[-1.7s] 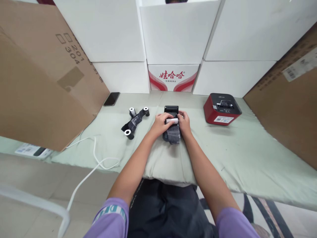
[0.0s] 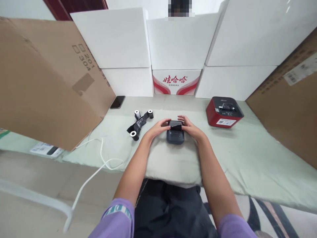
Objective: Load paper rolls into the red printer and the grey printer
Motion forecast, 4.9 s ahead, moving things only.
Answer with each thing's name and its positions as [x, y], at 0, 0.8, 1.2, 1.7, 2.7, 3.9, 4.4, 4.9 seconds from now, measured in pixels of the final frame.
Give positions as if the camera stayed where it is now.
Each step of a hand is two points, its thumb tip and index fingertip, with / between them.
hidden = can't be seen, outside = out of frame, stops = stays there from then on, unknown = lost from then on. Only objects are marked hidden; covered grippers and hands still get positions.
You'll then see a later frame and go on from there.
grey portable printer: [175, 133] [173, 130] [196, 109] [194, 110] [196, 112] stops
red printer: [224, 112] [224, 112] [224, 112] [224, 112] [233, 112] [174, 128] stops
left hand: [170, 127]/[172, 119] [168, 121]/[171, 120] [169, 120]/[171, 119] [171, 122]/[172, 121] [219, 102]/[221, 100] [165, 118]/[167, 112] [167, 130]/[164, 112] [167, 131]/[164, 111]
right hand: [178, 126]/[177, 117] [166, 139]/[184, 125] [187, 119]/[206, 110] [189, 117]/[206, 108] [217, 117]/[248, 108] [164, 138]/[189, 126] [188, 116]/[185, 111] unknown

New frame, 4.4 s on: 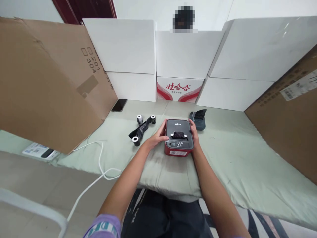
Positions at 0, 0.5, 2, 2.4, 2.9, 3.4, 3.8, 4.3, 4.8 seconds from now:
thin black paper roll: hidden [179, 129] [164, 120] [116, 122] [119, 125] [122, 128] stops
black paper roll with white ends: [153, 120] [153, 120] [153, 120] [153, 120] [153, 120] [153, 117] [146, 97] [176, 131] [177, 132]
left hand: [171, 139]/[167, 119] [171, 140]/[168, 119] [164, 126]/[164, 116] [121, 123]/[115, 123] [131, 119]/[126, 115] [153, 119]/[156, 115] [148, 103]/[144, 100] [175, 135]/[172, 128] [176, 133]/[174, 129]

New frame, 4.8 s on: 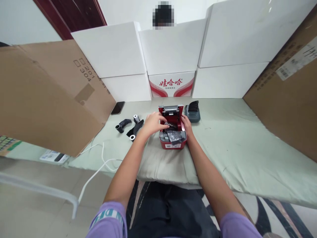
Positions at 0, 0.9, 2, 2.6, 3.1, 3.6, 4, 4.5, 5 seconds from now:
grey portable printer: [193, 113] [193, 113] [193, 113] [193, 113] [193, 113] [193, 113] [193, 113] [182, 117] [175, 127]
red printer: [173, 132] [172, 132] [172, 132] [172, 132] [219, 120] [221, 110] stops
black paper roll with white ends: [170, 126] [170, 135] hidden hidden hidden hidden hidden hidden hidden
left hand: [169, 127]/[167, 124] [171, 145]/[172, 132] [164, 130]/[162, 117] [168, 148]/[160, 128] [212, 135]/[202, 111] [219, 120]/[209, 102] [202, 131]/[204, 124] [169, 120]/[170, 119] [170, 126]/[171, 119]
right hand: [182, 116]/[179, 115] [183, 115]/[180, 111] [180, 125]/[179, 113] [176, 137]/[180, 124] [218, 131]/[228, 117] [223, 115]/[226, 107] [224, 112]/[225, 109] [177, 122]/[192, 110] [169, 133]/[183, 119]

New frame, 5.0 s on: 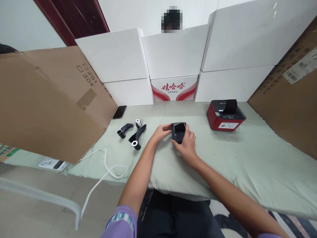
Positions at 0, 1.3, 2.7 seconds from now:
right hand: [173, 139]/[187, 124] [172, 140]/[187, 125] [185, 124]/[182, 125]

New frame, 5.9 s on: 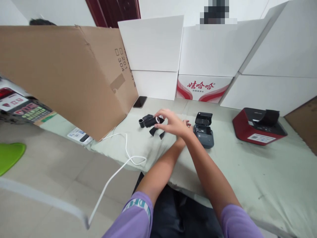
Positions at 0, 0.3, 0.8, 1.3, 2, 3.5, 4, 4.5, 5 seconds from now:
grey portable printer: [204, 134] [204, 134] [204, 134] [204, 134] [204, 134] [208, 137] [206, 138] [205, 137] [216, 129]
black paper roll with white ends: [158, 120] [167, 106] [192, 90] [208, 110] [204, 124] hidden hidden hidden hidden
right hand: [156, 125]/[155, 120] [171, 110]/[171, 106] [194, 95]/[174, 99] [214, 112]/[206, 109] [210, 127]/[210, 125] [214, 123]/[210, 119] [208, 131]/[206, 123] unknown

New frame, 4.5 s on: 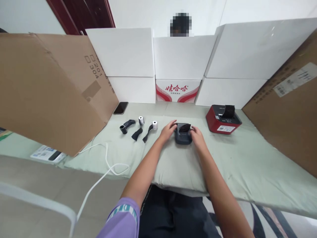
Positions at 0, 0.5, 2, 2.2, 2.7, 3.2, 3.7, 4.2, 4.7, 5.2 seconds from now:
grey portable printer: [183, 134] [190, 126] [201, 119] stops
red printer: [223, 120] [223, 120] [224, 118] [225, 117] [232, 119] [238, 125] [189, 133] [187, 137] [186, 136] [185, 135]
left hand: [176, 126]/[177, 120] [174, 123]/[176, 120] [177, 125]/[178, 121] [187, 116]/[189, 113] [221, 107]/[216, 109] [214, 106]/[218, 105] [176, 120]/[181, 119] [176, 121]/[180, 119] [177, 138]/[179, 120] [175, 136]/[179, 124]

